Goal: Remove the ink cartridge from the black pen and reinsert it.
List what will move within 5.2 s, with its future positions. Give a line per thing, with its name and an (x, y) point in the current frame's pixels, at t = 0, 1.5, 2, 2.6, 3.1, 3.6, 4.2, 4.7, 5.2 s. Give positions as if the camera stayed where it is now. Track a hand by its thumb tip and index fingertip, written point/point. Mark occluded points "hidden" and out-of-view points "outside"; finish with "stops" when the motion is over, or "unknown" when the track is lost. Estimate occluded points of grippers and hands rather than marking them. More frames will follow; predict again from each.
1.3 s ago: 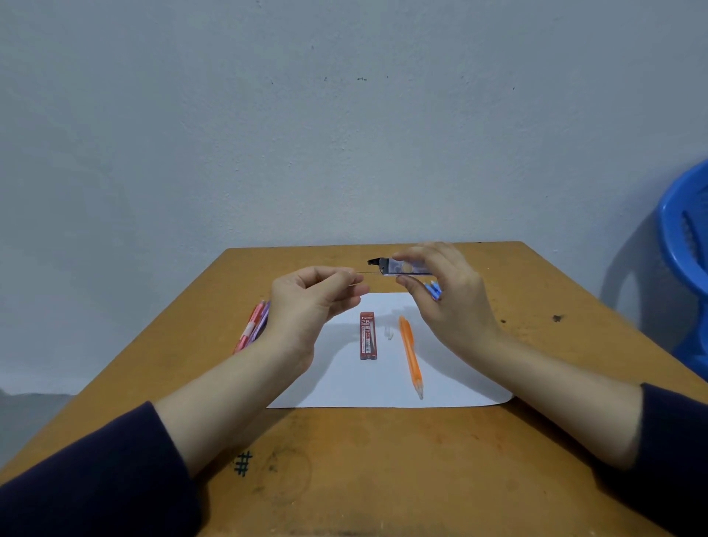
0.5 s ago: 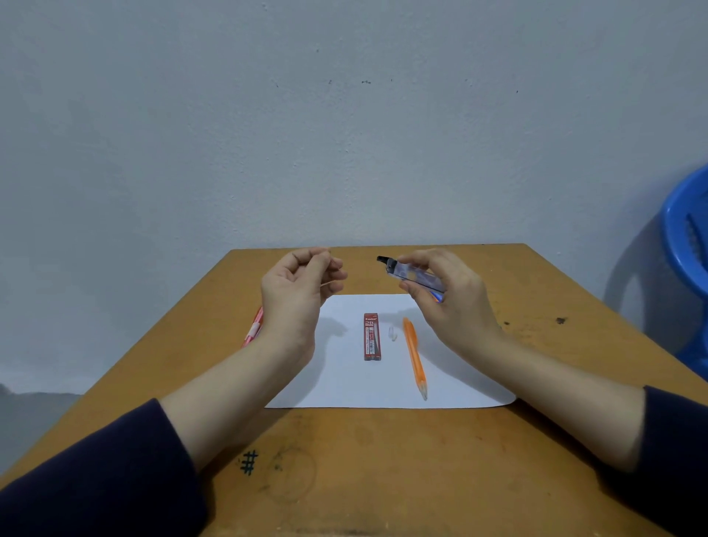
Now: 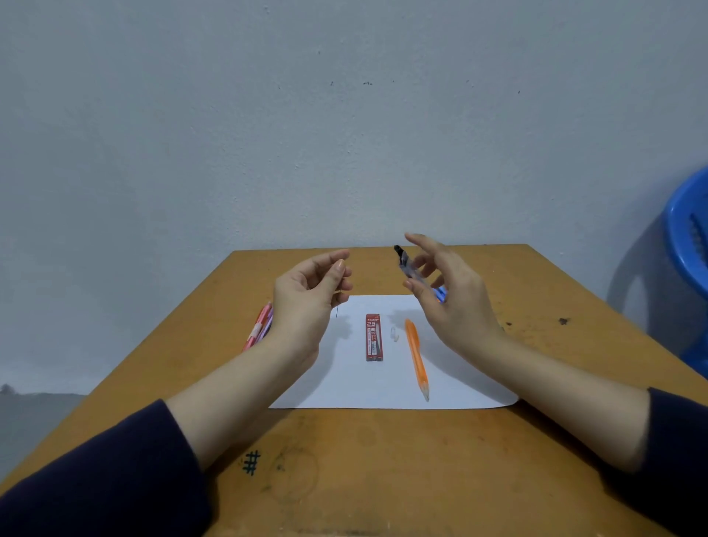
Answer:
blue pencil lead case: (414, 273) (406, 283) (372, 292) (352, 325) (352, 330) stops
thin pencil lead: (337, 299) hidden hidden hidden hidden hidden (335, 298) (347, 290) (354, 290)
orange mechanical pencil: (417, 359) (417, 359) (417, 359) (417, 359) (417, 359) (417, 359) (417, 359) (417, 359) (429, 350)
left hand: (341, 266)/(348, 254) (332, 271)/(341, 259) (316, 268)/(325, 259) (311, 267)/(322, 259) (317, 267)/(328, 259) (331, 275)/(343, 264) (330, 271)/(337, 261) (335, 271)/(341, 261) (344, 271)/(349, 262)
right hand: (410, 277)/(409, 233) (403, 275)/(401, 244) (371, 282)/(366, 257) (349, 314)/(338, 294) (349, 316)/(340, 302) (348, 317)/(344, 301) (385, 300)/(371, 275) (399, 333)/(401, 297) (415, 333)/(411, 303)

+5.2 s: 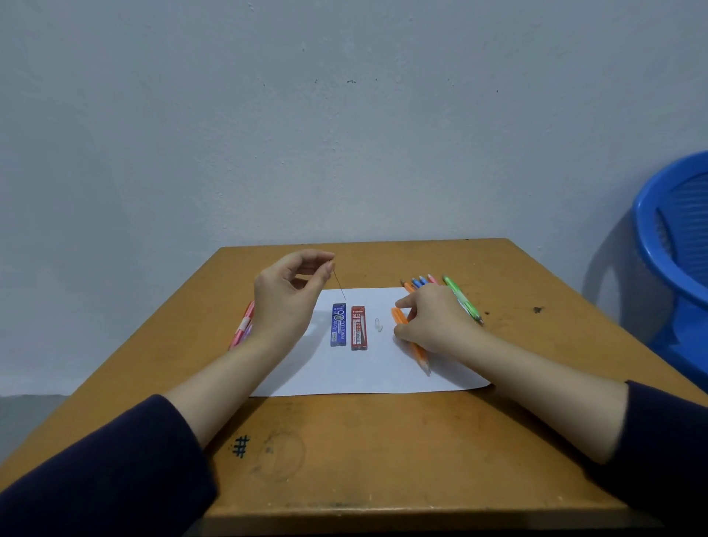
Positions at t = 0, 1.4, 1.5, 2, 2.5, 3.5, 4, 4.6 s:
thin pencil lead: (338, 282) (336, 267) (336, 267) (338, 268) (344, 273) hidden hidden hidden
orange mechanical pencil: (410, 339) (400, 296) (400, 296) (396, 295) (392, 296) (378, 293) (360, 303) (326, 301)
left hand: (329, 265)/(333, 256) (307, 256)/(307, 251) (309, 258)/(309, 252) (316, 259)/(316, 253) (334, 268)/(333, 263) (358, 280)/(355, 261) (345, 262)/(342, 243) (336, 259)/(342, 240)
right hand: (398, 323)/(394, 295) (392, 291)/(374, 272) (391, 291)/(376, 270) (388, 293)/(371, 274) (385, 294)/(369, 273) (376, 295)/(364, 271) (378, 289)/(371, 278) (378, 325)/(382, 313)

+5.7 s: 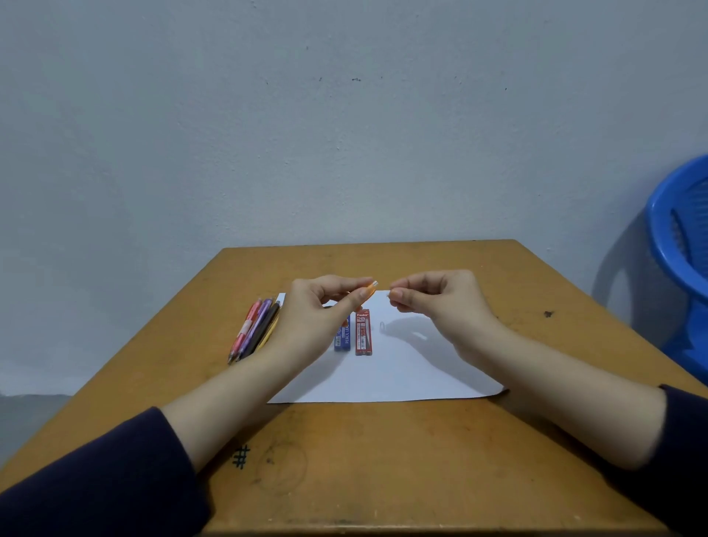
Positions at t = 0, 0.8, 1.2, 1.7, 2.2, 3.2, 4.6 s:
orange mechanical pencil: (352, 300) (366, 307) (366, 307) (366, 305) (364, 303) (363, 304) (371, 303)
clear pencil cap: (383, 328) (383, 328) (383, 328) (383, 328) (383, 328) (388, 291) (400, 281)
left hand: (368, 287)/(375, 278) (379, 300)/(385, 290) (379, 302)/(383, 294) (377, 302)/(381, 293) (372, 299)/(378, 289) (372, 302)/(377, 293) (375, 302)/(383, 288)
right hand: (389, 295)/(391, 290) (392, 289)/(392, 286) (390, 290)/(390, 287) (392, 286)/(387, 287) (382, 325)/(366, 305) (395, 291)/(391, 282) (396, 285)/(392, 278)

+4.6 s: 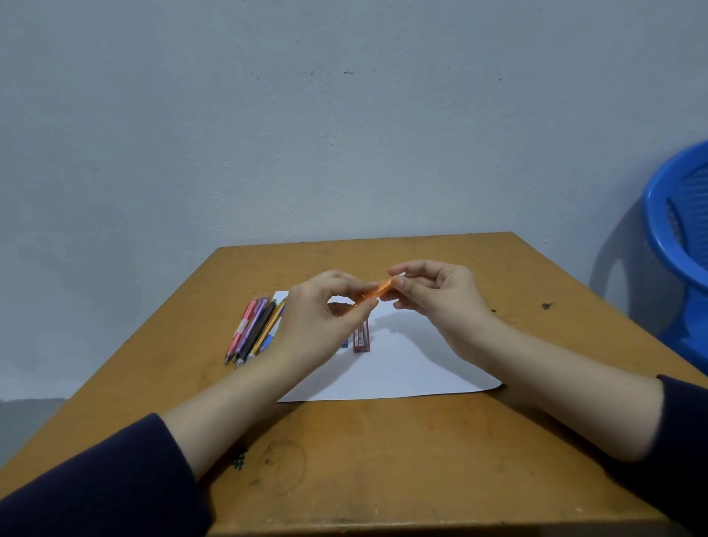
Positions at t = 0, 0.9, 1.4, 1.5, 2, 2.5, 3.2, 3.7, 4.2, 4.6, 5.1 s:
orange mechanical pencil: (367, 299) (415, 289) (421, 290) (422, 290) (420, 294) (420, 294) (416, 288) (406, 288) (448, 274) (428, 304) (428, 299)
clear pencil cap: (396, 277) (441, 241) (456, 245) (456, 244) (452, 250) (453, 249) (443, 244) (413, 236) (426, 242) (404, 273) (408, 278)
left hand: (372, 298)/(379, 284) (372, 301)/(399, 342) (377, 300)/(408, 355) (377, 301)/(408, 356) (375, 299)/(407, 359) (376, 297)/(408, 360) (391, 324)/(405, 351) (384, 318)/(394, 328) (359, 314)/(354, 288) (360, 319)/(346, 291) (361, 320)/(347, 291)
right hand: (393, 281)/(389, 273) (438, 239)/(420, 235) (450, 236)/(448, 265) (450, 237)/(448, 265) (444, 243)/(446, 268) (445, 240)/(447, 267) (439, 237)/(422, 251) (399, 271)/(404, 245) (431, 264)/(436, 263) (413, 295)/(420, 295) (415, 293)/(429, 286)

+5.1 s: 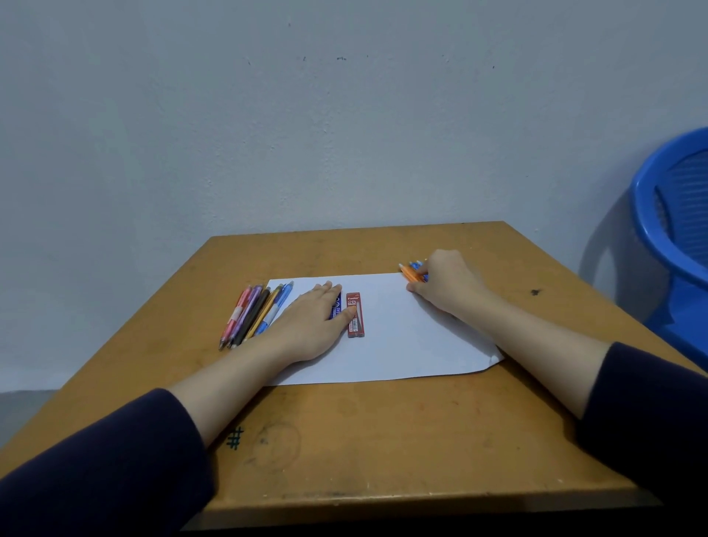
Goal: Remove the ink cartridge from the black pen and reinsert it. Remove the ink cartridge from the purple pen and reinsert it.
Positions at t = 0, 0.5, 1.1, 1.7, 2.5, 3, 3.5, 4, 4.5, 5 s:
blue mechanical pencil: (273, 310) (273, 310) (282, 289) (296, 270) (335, 277) (325, 275) (327, 282) (327, 285) (331, 286) (339, 285)
clear pencil cap: (292, 282) (292, 282) (306, 268) (318, 256) (382, 266) (388, 283) (390, 312) (381, 313) stops
small white pencil eraser: hidden hidden hidden hidden hidden (367, 262) (372, 270) (371, 272) (377, 275) (386, 278)
left hand: (354, 306)/(341, 279) (346, 298)/(335, 274) (273, 292)/(287, 283) (302, 285)/(311, 259) (338, 282)/(352, 271) (327, 279)/(340, 266) (327, 283)/(341, 270) (330, 284)/(340, 271) (332, 286)/(345, 273) (341, 289)/(353, 276)
right hand: (407, 280)/(421, 274) (404, 267)/(398, 265) (351, 324)/(340, 292) (355, 308)/(345, 280) (385, 264)/(380, 263) (391, 282)/(388, 286) (389, 308)/(395, 313) (383, 314)/(376, 312) (387, 276)/(380, 268) (387, 273)/(386, 272)

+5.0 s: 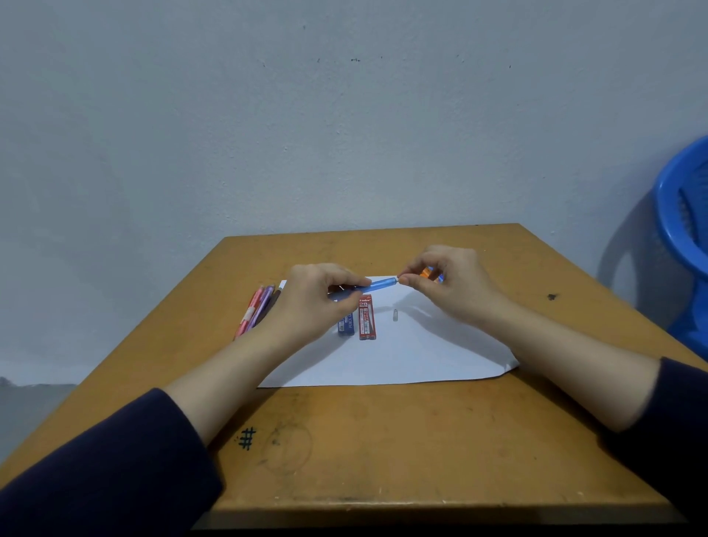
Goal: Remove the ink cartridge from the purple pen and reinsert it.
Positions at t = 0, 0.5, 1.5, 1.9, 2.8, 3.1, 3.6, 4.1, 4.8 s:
blue mechanical pencil: (356, 290) (344, 285) (352, 285) (372, 284) (403, 314) (411, 330) (415, 343) stops
small white pencil eraser: (398, 280) (412, 270) (402, 305) (400, 321) (400, 321) (400, 321) (400, 321) (400, 321) hidden
left hand: (353, 291)/(366, 279) (340, 285)/(352, 272) (342, 285)/(359, 268) (362, 288)/(375, 267) (356, 293)/(358, 264) (375, 329)/(349, 279) (374, 340)/(350, 283) (373, 346)/(348, 282) (369, 351)/(344, 283)
right hand: (400, 275)/(398, 275) (420, 268)/(416, 270) (403, 302)/(400, 297) (399, 268)/(398, 252) (402, 276)/(405, 274) (403, 294)/(403, 291) (401, 301)/(399, 301) (382, 286)/(378, 274) (361, 330)/(357, 278)

